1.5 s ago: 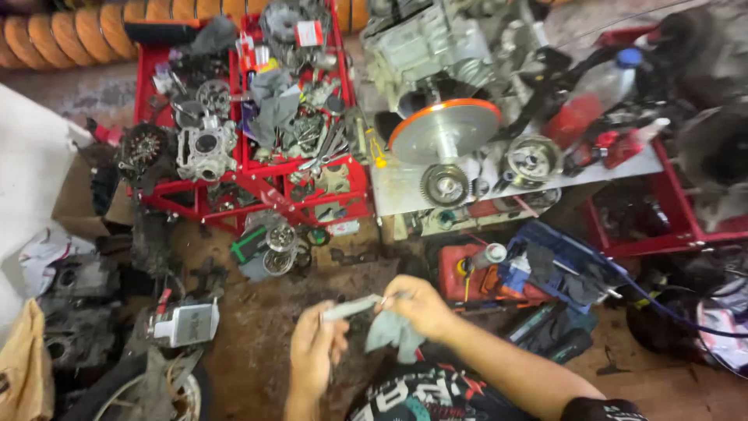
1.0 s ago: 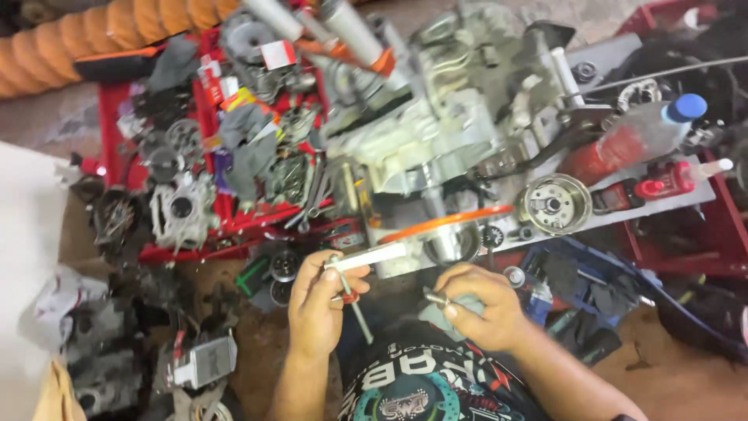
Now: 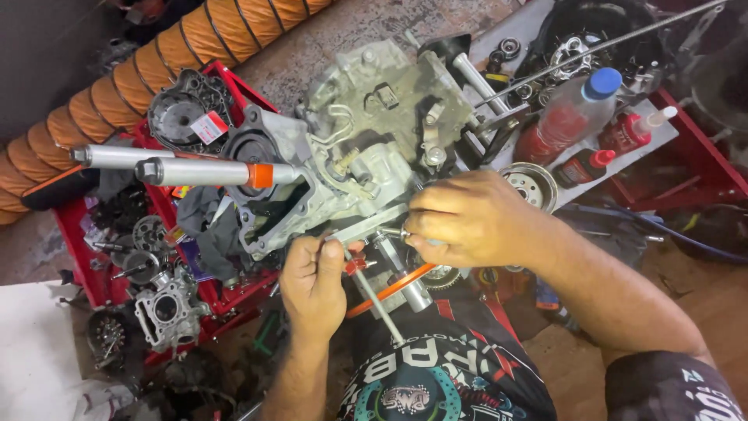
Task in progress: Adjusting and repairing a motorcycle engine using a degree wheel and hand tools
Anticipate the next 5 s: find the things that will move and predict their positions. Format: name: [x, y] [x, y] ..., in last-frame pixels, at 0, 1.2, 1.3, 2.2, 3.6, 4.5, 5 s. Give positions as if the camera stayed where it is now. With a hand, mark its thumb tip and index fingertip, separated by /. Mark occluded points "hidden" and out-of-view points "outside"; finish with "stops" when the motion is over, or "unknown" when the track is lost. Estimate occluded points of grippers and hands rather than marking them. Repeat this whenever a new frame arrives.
metal pointer bracket with rod and orange collar: [354, 249] [366, 258] [363, 254] [351, 266] [354, 270] [352, 265] [353, 264]
light grey rag: [435, 242] [403, 236] [404, 237] [403, 240] hidden [397, 247] [398, 246]
small steel bolt: [393, 232] hidden hidden hidden [372, 246] [373, 234] [373, 234]
left hand: [337, 242]/[346, 250] [351, 258]/[347, 230] [348, 255]/[345, 229] [336, 269]/[342, 240] [338, 273]/[337, 241] [337, 263]/[339, 233] [336, 261]/[337, 230]
right hand: [411, 238]/[416, 229] [380, 234]/[389, 237] [379, 236]/[388, 239] [383, 237]/[395, 237] [374, 238]/[396, 248] [366, 242]/[388, 240] [367, 247]/[390, 242]

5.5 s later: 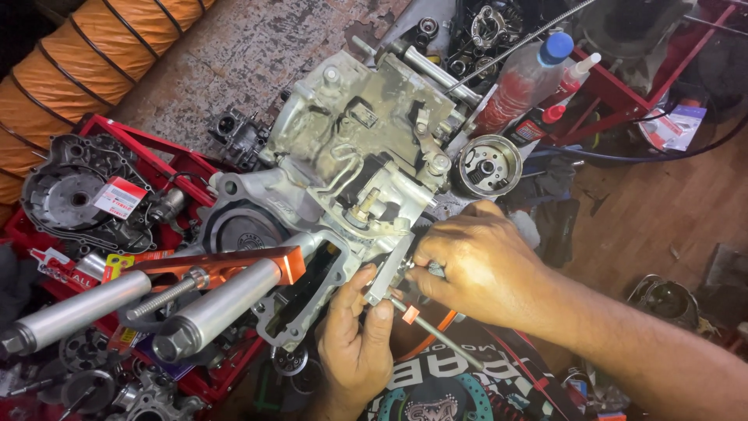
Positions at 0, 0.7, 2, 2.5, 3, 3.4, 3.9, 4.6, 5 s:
metal pointer bracket with rod and orange collar: [400, 305] [393, 301] [422, 277] [423, 274] [422, 274] [423, 274] [424, 278] [420, 286] [415, 298]
light grey rag: [436, 269] [457, 308] [490, 307] [490, 304] [491, 304] [492, 304] [494, 308] [491, 320] [489, 332]
left hand: [382, 308]/[366, 273] [377, 305]/[361, 269] [398, 282]/[403, 278] [408, 273]/[403, 273] [405, 276]/[406, 274] [405, 276]/[407, 274] [421, 278]/[410, 280] [406, 275]/[402, 286] [413, 259]/[409, 273]
right hand: [413, 273]/[426, 266] [405, 330]/[452, 300] [451, 308]/[450, 287] [451, 305]/[451, 285] [451, 307]/[451, 284] [454, 307]/[451, 286] [455, 313]/[454, 291] [452, 320]/[454, 298] [450, 336]/[445, 304]

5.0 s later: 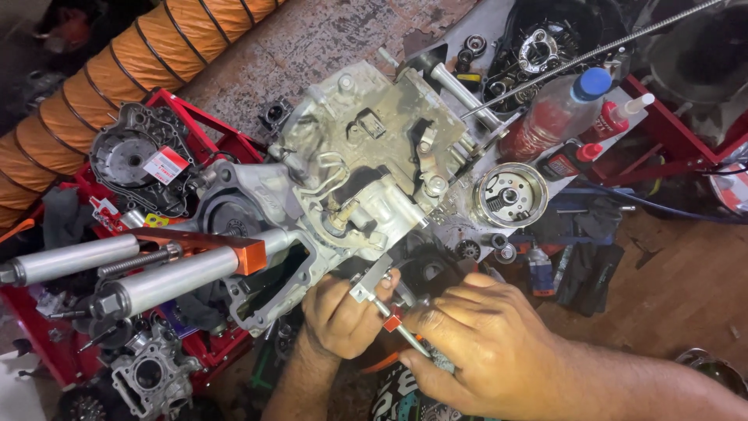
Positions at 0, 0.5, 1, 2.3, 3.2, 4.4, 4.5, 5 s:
metal pointer bracket with rod and orange collar: [383, 309] [393, 294] [388, 300] [381, 302] stops
light grey rag: [442, 359] [444, 348] [440, 350] [435, 351] stops
left hand: [396, 270]/[386, 283] [374, 297]/[379, 291] [372, 291]/[373, 298] [382, 286]/[379, 292] [378, 284]/[375, 297] [386, 271]/[370, 306] [370, 295]/[372, 296] [366, 293]/[369, 300]
right hand: [402, 353]/[406, 321] [407, 333]/[425, 320] [403, 337]/[415, 318] [401, 342]/[411, 320] [400, 336]/[412, 317] [393, 343]/[404, 319] stops

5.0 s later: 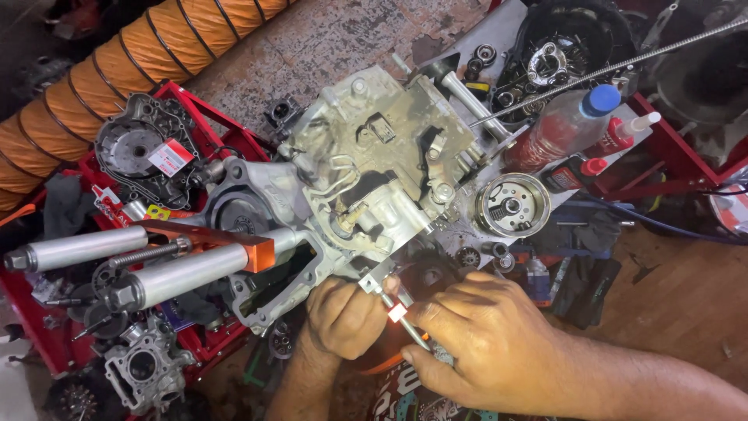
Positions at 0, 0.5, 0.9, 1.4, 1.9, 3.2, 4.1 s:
metal pointer bracket with rod and orange collar: [389, 302] [388, 300] [389, 300] [389, 300] [394, 300] [399, 303] [427, 312]
light grey rag: [442, 352] [441, 351] [443, 350] [444, 348] [446, 350] [482, 351] outside
left hand: [375, 294]/[376, 301] [391, 276]/[380, 299] [376, 293]/[376, 301] [390, 288]/[380, 304] [378, 296]/[381, 300] [405, 281]/[393, 287] outside
right hand: [404, 346]/[416, 323] [404, 346]/[409, 319] [405, 346]/[413, 320] [406, 343]/[422, 323] [409, 345]/[423, 323] [438, 368]/[439, 320] outside

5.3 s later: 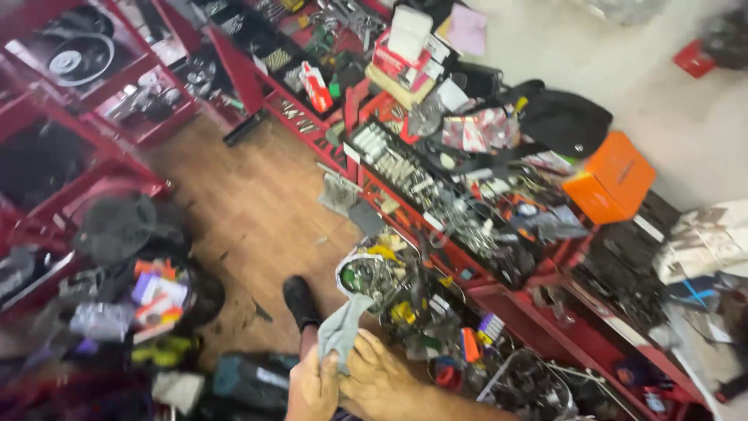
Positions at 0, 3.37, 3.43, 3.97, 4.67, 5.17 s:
light grey rag: [341, 329] outside outside outside outside outside
left hand: [334, 357]/[335, 344] outside outside outside unknown
right hand: [333, 393]/[326, 370] outside outside outside unknown

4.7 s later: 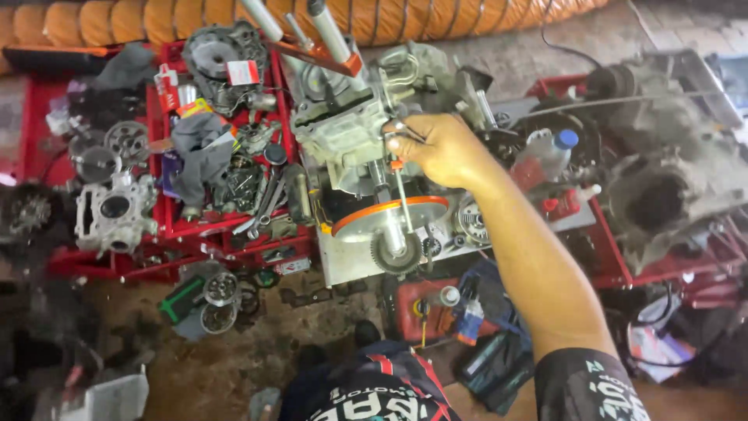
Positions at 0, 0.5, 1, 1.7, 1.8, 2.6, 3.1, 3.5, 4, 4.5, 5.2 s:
metal pointer bracket with rod and orange collar: [395, 161] [395, 161] [377, 159] [377, 162] stops
light grey rag: [285, 385] [237, 335] [275, 291] [363, 187] [363, 187] [364, 189] stops
small steel wrench: [403, 131] [392, 131] [387, 127] [407, 162] [404, 166] [395, 166] [396, 167] [392, 170] [392, 165] [395, 161] [399, 155]
right hand: [383, 143]/[393, 150] [373, 142]/[379, 143] [367, 138]/[373, 142] [413, 165]/[423, 164] [408, 164]/[421, 166] [418, 168]/[429, 180] [406, 175]/[422, 175] [400, 176]/[409, 176] [415, 169]/[432, 179] [404, 168]/[419, 176] [448, 173]/[454, 158]

